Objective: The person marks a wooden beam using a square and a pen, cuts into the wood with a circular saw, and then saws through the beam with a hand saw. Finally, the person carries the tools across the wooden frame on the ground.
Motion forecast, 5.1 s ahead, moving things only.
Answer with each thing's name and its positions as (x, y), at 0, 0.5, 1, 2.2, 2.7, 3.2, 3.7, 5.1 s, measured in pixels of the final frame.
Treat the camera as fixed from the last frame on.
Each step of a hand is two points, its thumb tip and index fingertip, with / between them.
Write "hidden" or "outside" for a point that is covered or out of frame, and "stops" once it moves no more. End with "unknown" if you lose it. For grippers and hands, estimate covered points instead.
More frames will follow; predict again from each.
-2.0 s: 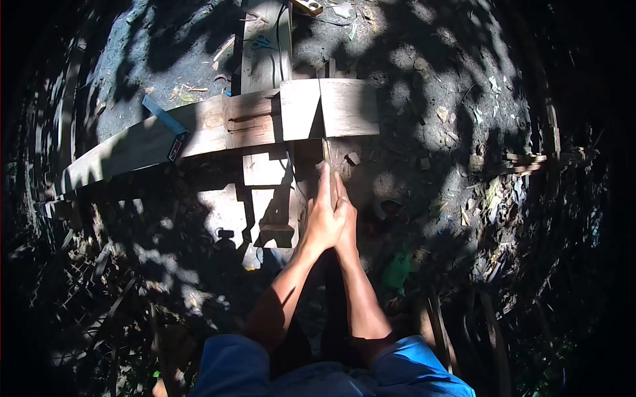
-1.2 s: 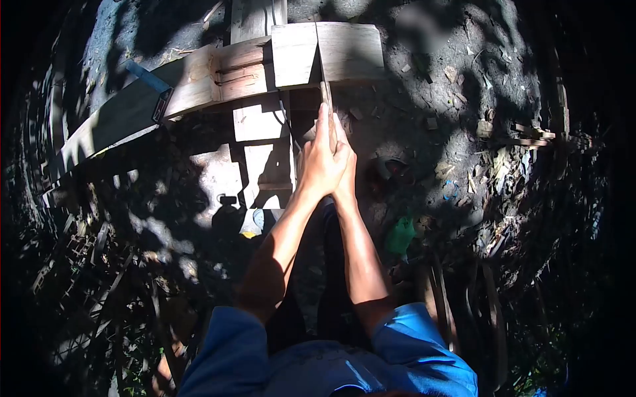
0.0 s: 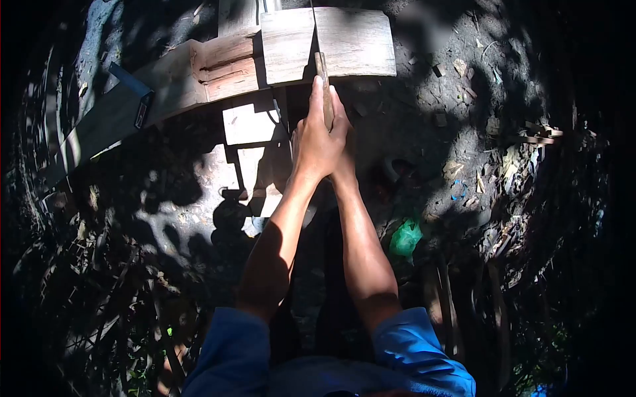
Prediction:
hand saw with wooden handle: (319, 52) (326, 108) (328, 147) (329, 158) (326, 118) (371, 186) (244, 48) (236, 68)
left hand: (341, 130)/(319, 89) (345, 204)/(323, 159) (346, 230)/(322, 188) (344, 243)/(324, 203) (345, 194)/(324, 156) (357, 259)/(347, 221) (288, 181)/(275, 171) (277, 112)/(263, 118)
right hand: (322, 128)/(338, 100) (330, 191)/(344, 161) (334, 220)/(345, 191) (332, 225)/(343, 200) (325, 183)/(333, 162) (338, 236)/(351, 222) (357, 196)/(360, 191) (380, 184)/(385, 168)

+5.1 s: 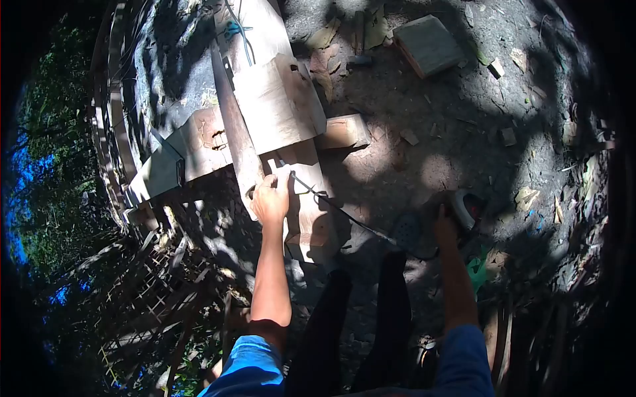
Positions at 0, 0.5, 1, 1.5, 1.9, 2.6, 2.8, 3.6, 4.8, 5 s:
hand saw with wooden handle: (237, 134) (194, 135) (97, 84) (98, 16) hidden outside outside (155, 182) (106, 155) (101, 148)
red circular saw: (459, 213) (488, 270) (553, 80) hidden hidden hidden outside hidden hidden hidden
try square with blue blade and red-labelled handle: (174, 157) (174, 157) (174, 157) (174, 157) (174, 157) (174, 157) (174, 157) (203, 145) (236, 60) (236, 60)
left hand: (286, 173)/(278, 177) (230, 160)/(240, 168) (106, 65)/(115, 67) (106, 5)/(112, 7) unknown
right hand: (435, 226)/(443, 205) (472, 267)/(489, 222) (606, 240)/(599, 205) unknown

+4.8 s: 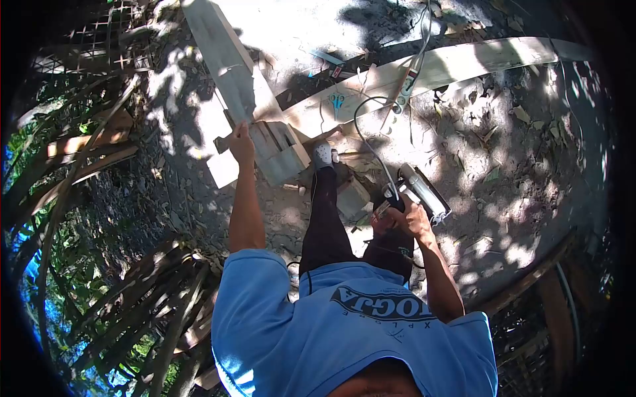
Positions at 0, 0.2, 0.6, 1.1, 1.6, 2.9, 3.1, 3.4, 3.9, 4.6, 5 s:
hand saw with wooden handle: (227, 107) (229, 96) (270, 49) (310, 38) (323, 50) (243, 61) (261, 92) (330, 137) (375, 148) (415, 121) (461, 73)
red circular saw: (409, 201) (413, 201) (426, 188) (436, 142) (436, 146) (416, 188) (423, 190) (441, 192) (488, 198) (532, 189) (562, 192)
try square with blue blade and red-labelled handle: (333, 63) (333, 63) (333, 63) (333, 63) (337, 64) (238, 73) (265, 126) (344, 155) (407, 160) (433, 120) (465, 78)
orange and white power strip: (402, 94) (402, 94) (402, 94) (402, 94) (402, 94) (402, 94) (402, 94) (402, 94) (400, 98) (405, 89) (427, 72)
left hand: (243, 123)/(242, 122) (245, 118)/(244, 117) (279, 65)/(279, 67) (328, 55)/(323, 57) (344, 70)/(334, 66) (235, 83)/(243, 82) (271, 117)/(272, 115) (355, 146)/(345, 150) (409, 137)/(406, 141) (427, 109)/(429, 106) (468, 69)/(469, 72)
right hand: (390, 212)/(399, 197) (401, 207)/(410, 193) (420, 186)/(425, 175) (433, 150)/(440, 143) (434, 155)/(439, 148) (401, 194)/(413, 177) (409, 197)/(420, 183) (431, 210)/(440, 202) (474, 225)/(479, 200) (525, 207)/(524, 185) (556, 192)/(556, 182)

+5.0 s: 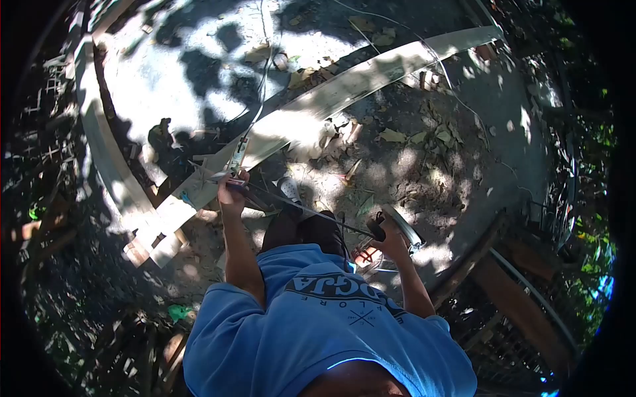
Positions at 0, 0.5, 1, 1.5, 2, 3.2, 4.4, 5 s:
hand saw with wooden handle: (221, 182) (342, 54) (477, 15) outside outside hidden hidden hidden
red circular saw: (388, 238) (443, 192) (505, 141) (513, 153) (514, 106) hidden outside outside
try square with blue blade and red-labelled handle: (229, 182) (355, 72) (479, 13) outside outside hidden hidden hidden
orange and white power strip: (237, 159) (307, 85) (412, 29) outside outside outside hidden hidden
left hand: (227, 174)/(234, 173) (349, 68)/(352, 72) (472, 1)/(474, 9) outside outside unknown
right hand: (372, 244)/(378, 229) (435, 191)/(436, 185) (500, 143)/(498, 136) (505, 135)/(503, 139) (509, 96)/(507, 100) outside outside outside

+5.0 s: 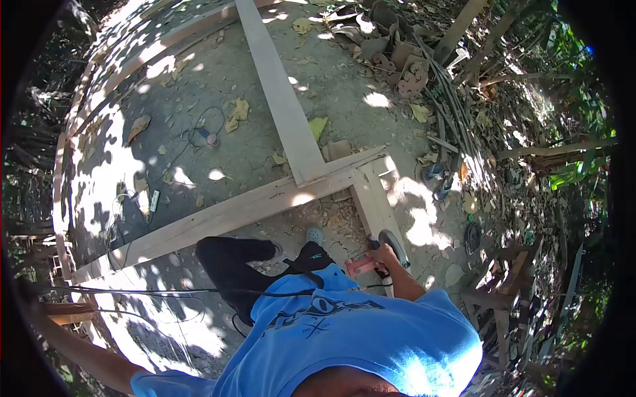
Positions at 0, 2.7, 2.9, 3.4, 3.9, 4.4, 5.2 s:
red circular saw: (378, 256) outside outside outside outside outside outside
orange and white power strip: (68, 313) hidden outside outside outside outside outside
right hand: (369, 255)/(374, 258) outside outside outside outside outside outside

